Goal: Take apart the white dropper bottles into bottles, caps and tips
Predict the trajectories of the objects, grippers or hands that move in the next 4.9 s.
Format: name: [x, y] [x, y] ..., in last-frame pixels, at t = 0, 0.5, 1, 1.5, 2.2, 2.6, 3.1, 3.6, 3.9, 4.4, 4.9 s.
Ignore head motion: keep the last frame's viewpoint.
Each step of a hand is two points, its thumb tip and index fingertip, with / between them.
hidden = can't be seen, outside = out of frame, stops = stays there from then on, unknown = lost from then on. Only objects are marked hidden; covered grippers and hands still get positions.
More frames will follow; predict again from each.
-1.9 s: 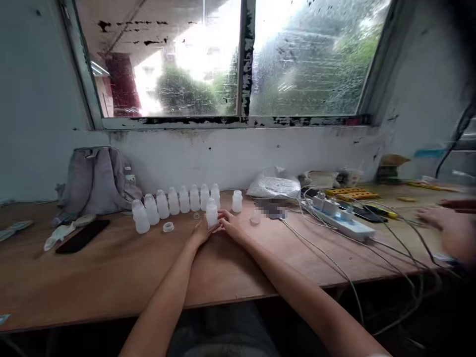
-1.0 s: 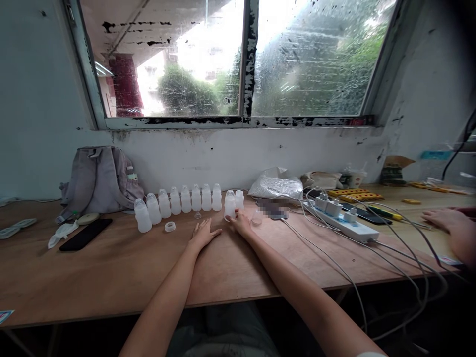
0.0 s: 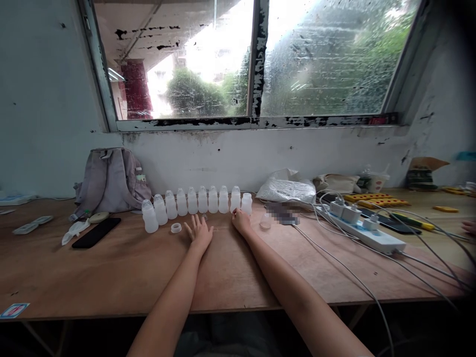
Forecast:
white screw collar: [176, 228] [188, 222] [200, 215] [210, 223] [209, 225] [207, 221] [211, 217] [211, 217] [212, 218] [217, 216] [210, 217]
clear silicone tip: [206, 220] [208, 223] [211, 226] [211, 223] [210, 224] [207, 220] hidden hidden hidden [215, 216] [210, 216]
left hand: [213, 227]/[205, 218] [190, 227]/[185, 221] [203, 212]/[200, 211] [214, 228]/[211, 216] [208, 220]/[208, 221] [203, 215]/[205, 217] [208, 216]/[210, 217] [209, 221]/[210, 218] [210, 223]/[211, 218] [211, 214]/[211, 212] [207, 214]/[207, 216]
right hand: [235, 214]/[233, 213] [202, 226]/[200, 219] [216, 223]/[210, 227] [222, 219]/[215, 218] [222, 218]/[215, 218] [211, 220]/[210, 217] [214, 219]/[216, 219] [214, 219]/[215, 218] [215, 219]/[217, 218] [220, 215]/[220, 213] [214, 217]/[214, 217]

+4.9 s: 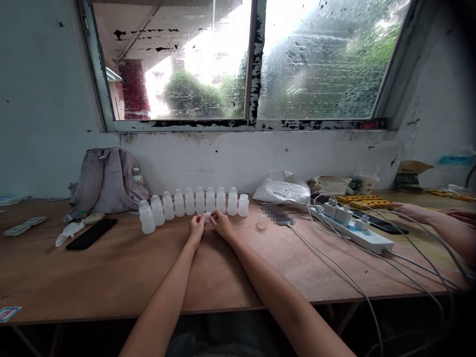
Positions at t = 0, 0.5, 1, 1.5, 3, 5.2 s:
white plastic bottle body: [243, 205] [243, 204] [244, 203] [214, 215] [211, 219] [203, 221]
white screw collar: [207, 217] [199, 215] [198, 217] [198, 214] [198, 216] [193, 213]
left hand: [204, 214]/[204, 217] [195, 212]/[196, 216] [196, 213]/[196, 215] [194, 211]/[195, 216] [193, 213]/[190, 211] [195, 207]/[200, 212]
right hand: [211, 217]/[211, 218] [240, 207]/[243, 204] [240, 210]/[246, 205] [219, 221]/[219, 210] [211, 223]/[212, 212] [206, 220]/[208, 221]

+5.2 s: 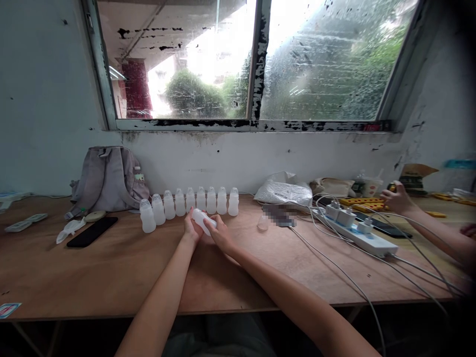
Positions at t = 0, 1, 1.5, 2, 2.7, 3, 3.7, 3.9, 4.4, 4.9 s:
white plastic bottle body: [204, 221] [207, 222] [220, 229] stops
white screw collar: [194, 213] [204, 208] [225, 216] stops
clear silicone tip: hidden [202, 202] [227, 210] hidden hidden hidden hidden hidden hidden hidden
clear dome cap: [263, 225] [243, 206] [232, 204] [228, 209] [228, 208] [227, 208] [228, 208] [227, 208] [225, 207] [223, 208]
left hand: [196, 208]/[201, 212] [212, 215]/[211, 216] [227, 227]/[222, 221] stops
right hand: [207, 220]/[209, 221] [240, 209]/[242, 205] [238, 197]/[234, 196] [231, 203]/[226, 202] [231, 203]/[226, 202] [231, 203]/[226, 201] [231, 204]/[227, 203] [229, 203]/[225, 204] [225, 204]/[223, 206] [224, 204]/[221, 205]

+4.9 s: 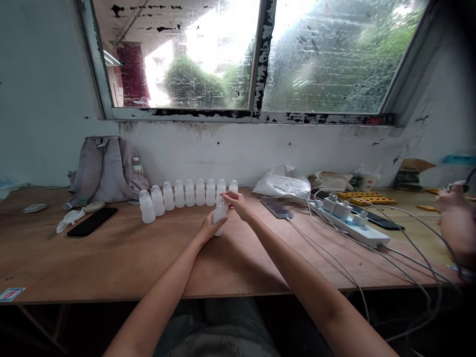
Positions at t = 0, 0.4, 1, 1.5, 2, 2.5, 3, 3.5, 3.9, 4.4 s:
white plastic bottle body: [219, 220] [219, 217] [225, 214] [246, 198] stops
white screw collar: [222, 206] [218, 206] [226, 204] [247, 190] stops
clear dome cap: [222, 199] [218, 201] [226, 199] [248, 186] stops
left hand: [226, 219]/[223, 213] [227, 223]/[222, 211] [226, 232]/[224, 220] [216, 224]/[217, 216] [215, 224]/[218, 214] [215, 224]/[219, 212] [215, 223]/[217, 214] [214, 222]/[216, 216] stops
right hand: [224, 196]/[221, 197] [216, 204]/[213, 199] [225, 224]/[226, 214] [244, 206]/[246, 201] [248, 201]/[254, 193] [224, 216]/[219, 216] [224, 212]/[221, 215] [234, 208]/[232, 207] [243, 207]/[247, 207] [243, 203]/[255, 197]

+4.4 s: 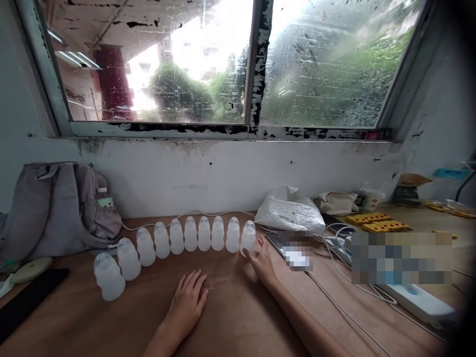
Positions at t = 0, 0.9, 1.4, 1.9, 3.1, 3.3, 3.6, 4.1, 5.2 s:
white plastic bottle body: [248, 239] [219, 286] [221, 294] [225, 294] [219, 289] [219, 290] [214, 289] [204, 278] [224, 312]
white screw collar: [249, 229] [231, 269] [232, 276] [234, 276] [232, 275] [233, 274] [224, 268] [212, 257] [237, 288]
clear silicone tip: hidden hidden hidden hidden hidden hidden [227, 259] [215, 248] [238, 273]
clear dome cap: [250, 224] [237, 262] [236, 269] [238, 268] [238, 269] [239, 268] [249, 261] [238, 270] hidden
left hand: [206, 291]/[208, 276] [216, 306]/[213, 273] [213, 312]/[218, 282] [218, 314]/[222, 283] [217, 290]/[221, 300] [216, 290]/[222, 302] [220, 304]/[211, 285] [212, 293]/[202, 274] [229, 335]/[219, 318]
right hand: [246, 249]/[260, 236] [220, 290]/[222, 273] [240, 261]/[233, 269] [242, 259]/[234, 267] [242, 258]/[237, 262] [243, 259]/[237, 261] [247, 253]/[246, 257] [233, 272]/[233, 265] [234, 273]/[235, 286]

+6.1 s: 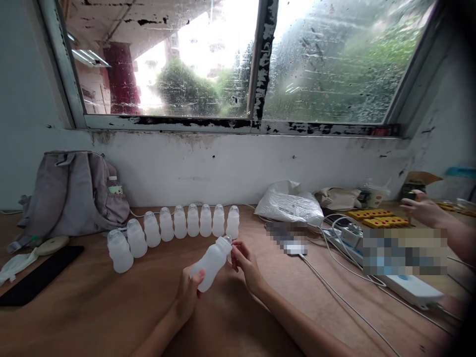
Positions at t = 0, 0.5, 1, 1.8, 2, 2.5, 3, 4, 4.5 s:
white plastic bottle body: [210, 265] [215, 273] [216, 269] [199, 248] [199, 247] [203, 248] [213, 255] [248, 237] [251, 233]
white screw collar: [224, 246] [232, 255] [233, 253] [223, 259] [218, 269] stops
clear silicone tip: [229, 239] [239, 250] [239, 248] [226, 259] [219, 267] stops
left hand: [204, 267]/[204, 284] [211, 273]/[207, 288] [211, 269]/[205, 286] [202, 260]/[203, 255] [195, 252]/[203, 255] [202, 257]/[205, 253] [212, 268]/[209, 252] [216, 277]/[210, 250] [214, 275]/[214, 264]
right hand: [234, 246]/[232, 248] [241, 243]/[241, 252] [242, 242]/[239, 249] [231, 248]/[228, 250] [222, 259]/[219, 261] [220, 262]/[217, 261] [220, 261]/[219, 264] [241, 242]/[245, 234] [246, 241]/[251, 234]

